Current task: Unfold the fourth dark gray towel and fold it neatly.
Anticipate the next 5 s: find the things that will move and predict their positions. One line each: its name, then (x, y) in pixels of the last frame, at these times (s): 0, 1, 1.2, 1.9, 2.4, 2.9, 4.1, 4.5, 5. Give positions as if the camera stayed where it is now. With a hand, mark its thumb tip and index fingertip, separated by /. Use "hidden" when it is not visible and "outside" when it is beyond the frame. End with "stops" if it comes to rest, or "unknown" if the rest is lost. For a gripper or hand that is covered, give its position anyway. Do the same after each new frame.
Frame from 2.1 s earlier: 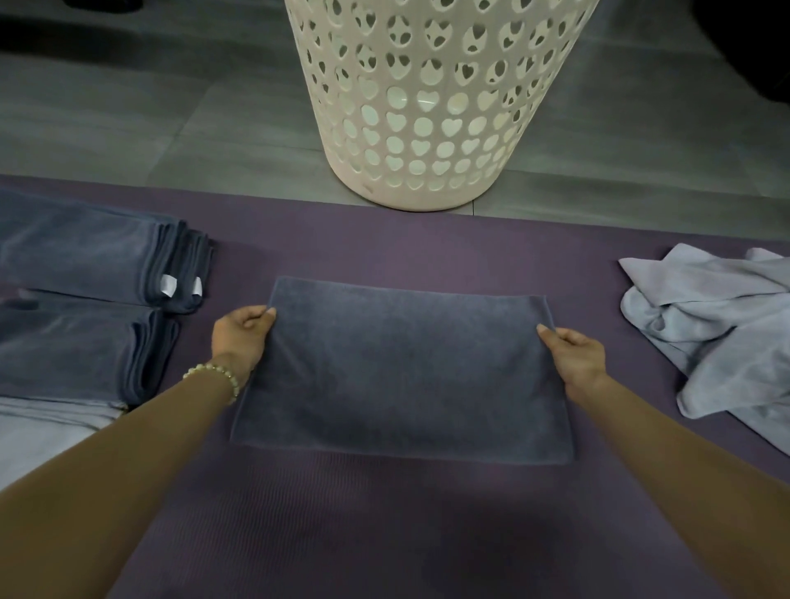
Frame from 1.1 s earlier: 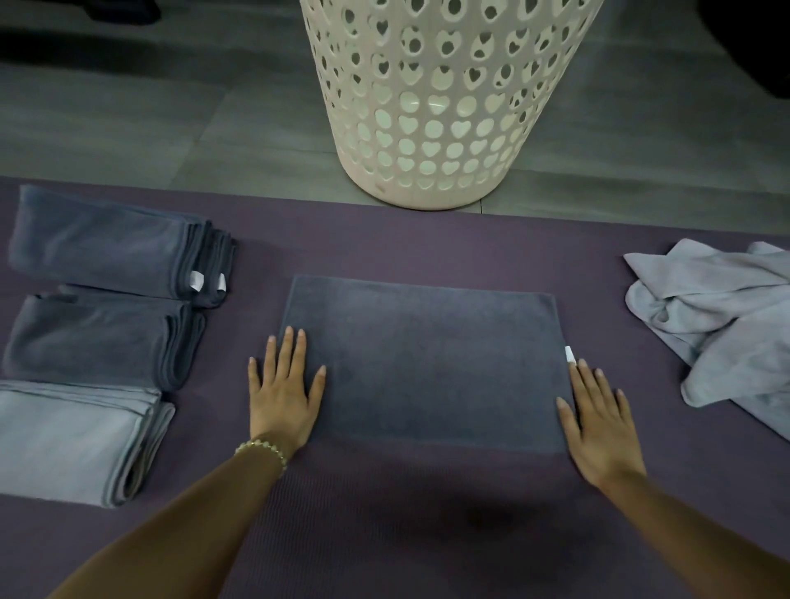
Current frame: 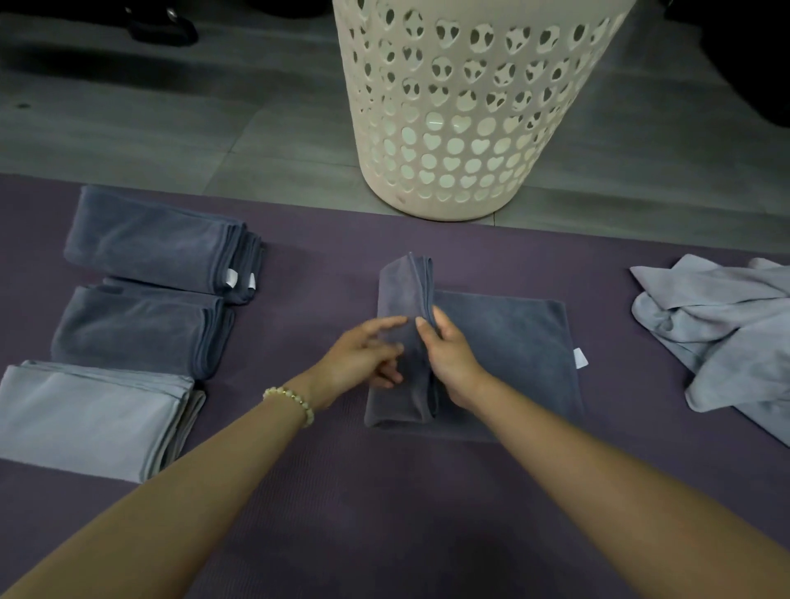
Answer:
dark gray towel: (463, 358) (515, 367) (506, 369) (514, 365) (514, 365) (514, 366) (508, 265) (488, 419) (483, 429)
left hand: (400, 344)/(409, 315) (496, 328)/(478, 290) (494, 328)/(477, 291) (488, 367)/(473, 328) (483, 347)/(445, 316) (469, 337)/(462, 350) (445, 233)/(443, 261) (428, 378)/(426, 406) (426, 388)/(407, 416)
right hand: (417, 321)/(411, 306) (560, 347)/(565, 348) (557, 365)/(569, 394) (512, 367)/(515, 331) (559, 351)/(589, 337) (541, 353)/(562, 358) (551, 258)/(539, 262) (532, 392)/(512, 404) (527, 393)/(538, 426)

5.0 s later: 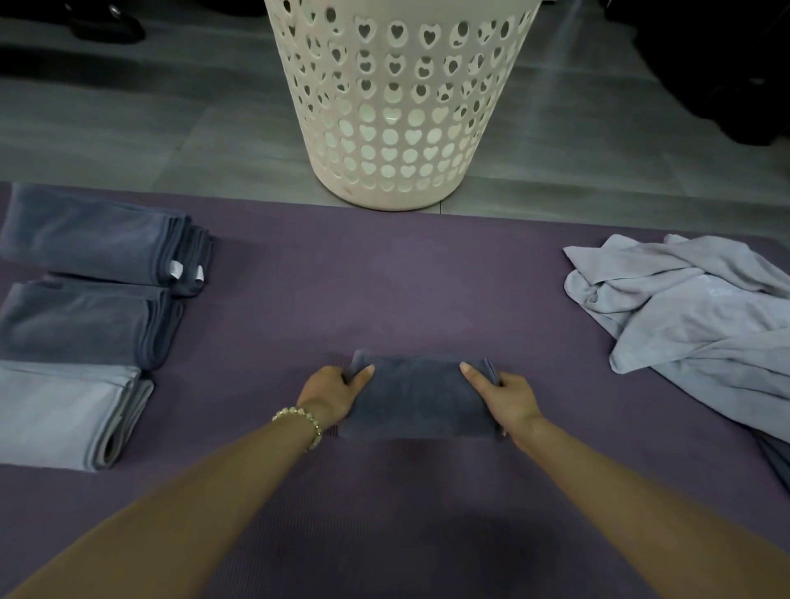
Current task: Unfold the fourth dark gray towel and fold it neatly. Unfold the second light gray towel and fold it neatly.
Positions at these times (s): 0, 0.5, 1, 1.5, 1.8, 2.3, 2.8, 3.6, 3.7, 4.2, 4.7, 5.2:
dark gray towel: (420, 398) (421, 390) (400, 399) (195, 322) (77, 274) (118, 314) (83, 316) (70, 311) stops
light gray towel with dumbbell logo: (681, 304) (681, 304) (681, 304) (681, 304) (681, 304) (681, 304) (681, 304) (681, 304) (681, 304) (689, 301) (542, 308) (421, 330)
left hand: (370, 365)/(353, 393) (383, 340)/(375, 367) (375, 374)/(354, 391) (105, 279)/(133, 311) outside outside/(15, 310) (58, 270)/(40, 242) (520, 335)/(482, 317) (504, 338)/(472, 324) (521, 332)/(503, 340) (369, 297)/(370, 322) (336, 306)/(324, 303)
right hand: (461, 363)/(472, 393) (449, 369)/(472, 389) (421, 382)/(443, 398) (211, 305)/(227, 303) (71, 264)/(113, 256) (123, 301)/(144, 313) (180, 298)/(212, 285) (639, 346)/(678, 319) (627, 348)/(669, 327) (602, 352)/(625, 366) (432, 318)/(428, 309) (436, 296)/(445, 318)

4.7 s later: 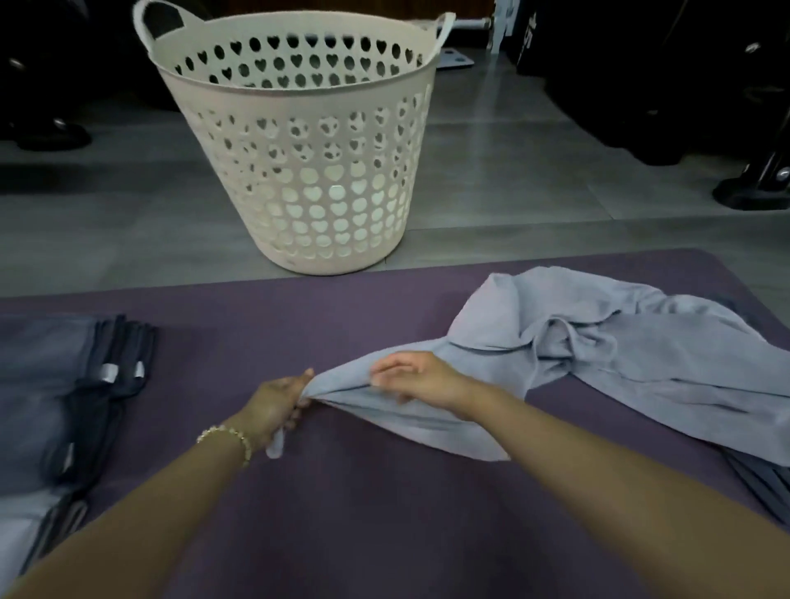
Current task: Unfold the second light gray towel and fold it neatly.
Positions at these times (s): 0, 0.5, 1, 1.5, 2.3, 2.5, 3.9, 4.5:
light gray towel with dumbbell logo: (481, 358) (401, 393) (404, 397) (335, 378) (308, 401) (323, 414) (278, 238) (367, 402)
left hand: (313, 371)/(317, 396) (276, 387)/(268, 384) (371, 359)/(381, 378) (244, 276)/(251, 291) (139, 320)/(135, 357) (234, 346)/(245, 341) (203, 135)/(231, 192) (359, 401)/(359, 424)
right hand: (373, 387)/(369, 376) (380, 360)/(396, 378) (368, 371)/(374, 401) (305, 392)/(338, 388) (298, 436)/(328, 436) (302, 404)/(336, 402) (416, 149)/(463, 207) (454, 415)/(454, 431)

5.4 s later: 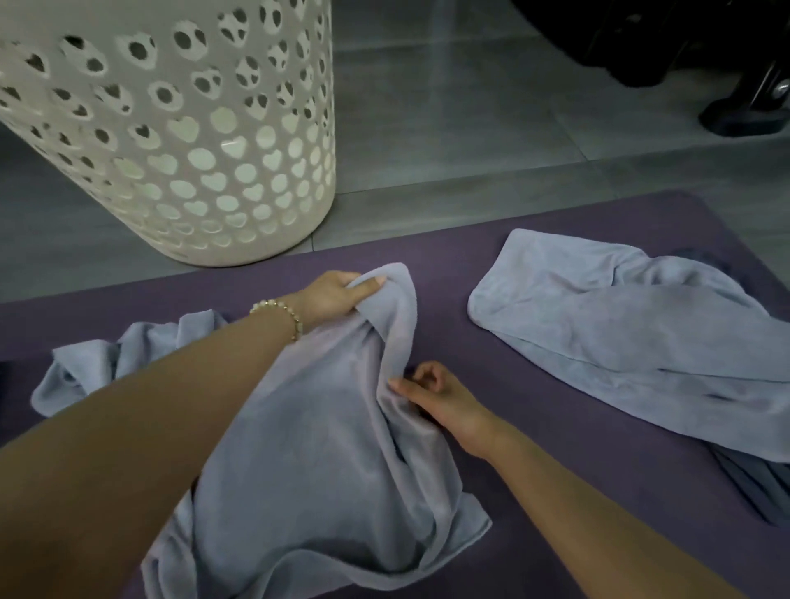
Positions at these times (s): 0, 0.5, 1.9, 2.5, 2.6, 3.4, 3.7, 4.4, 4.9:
light gray towel with dumbbell logo: (302, 445) (368, 433) (393, 433) (332, 402) (326, 388) (275, 447) (239, 463) (225, 572) (315, 510)
left hand: (384, 279)/(377, 304) (397, 209)/(403, 227) (180, 387)/(173, 355) (78, 434)/(115, 424) (58, 424)/(94, 413) (6, 472)/(17, 408) outside outside outside/(4, 526)
right hand: (388, 382)/(402, 387) (513, 468)/(489, 466) (351, 385)/(365, 360) (189, 394)/(185, 393) (145, 424)/(139, 426) outside outside outside/(7, 496) (352, 261)/(346, 281)

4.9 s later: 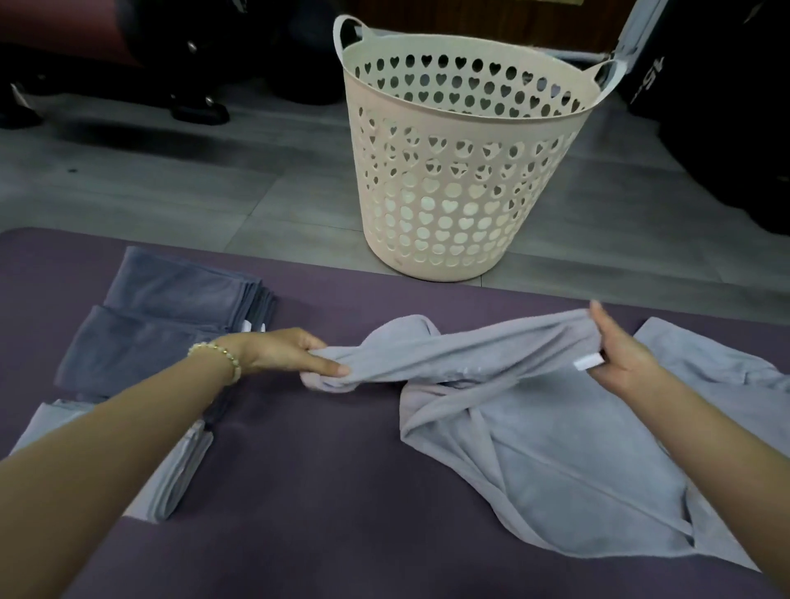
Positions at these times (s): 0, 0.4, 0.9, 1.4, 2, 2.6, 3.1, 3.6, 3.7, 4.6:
light gray towel with dumbbell logo: (543, 432) (546, 436) (596, 397) (580, 428) (580, 435) (572, 449) (583, 438) (625, 264) (634, 202) (418, 409)
left hand: (350, 378)/(343, 380) (464, 302)/(449, 315) (649, 242)/(644, 250) (634, 296)/(623, 296) (614, 338)/(608, 331) (621, 323)/(604, 329) (629, 301)/(611, 311) (507, 50)/(476, 111) outside/(455, 61) (361, 313)/(323, 293)
right hand: (587, 294)/(574, 305) (465, 329)/(472, 340) (672, 296)/(699, 327) (718, 443)/(692, 436) (718, 443)/(704, 457) (741, 512)/(751, 520) (731, 483)/(751, 498) outside outside (519, 337)/(526, 330)

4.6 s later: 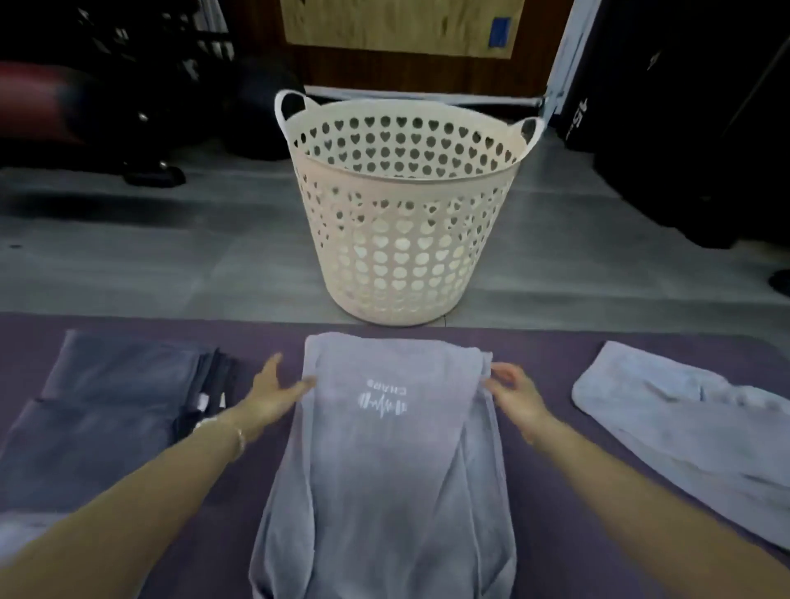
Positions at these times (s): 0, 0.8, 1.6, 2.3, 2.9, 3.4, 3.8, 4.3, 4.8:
light gray towel with dumbbell logo: (389, 469) (390, 473) (391, 496) (392, 490) (396, 488) (398, 490) (394, 537) (394, 536) (395, 509)
left hand: (322, 375)/(283, 356) (271, 535)/(268, 544) (248, 584)/(239, 593) (305, 430)/(300, 438) (328, 450)/(314, 456) (321, 528)/(309, 531) outside/(280, 596) (310, 442)/(294, 443) (313, 391)/(306, 381)
right hand: (482, 381)/(489, 372) (487, 542)/(478, 543) outside (467, 427)/(467, 436) (478, 460)/(493, 466) (482, 520)/(492, 520) outside/(510, 586) (482, 453)/(489, 455) (488, 396)/(505, 390)

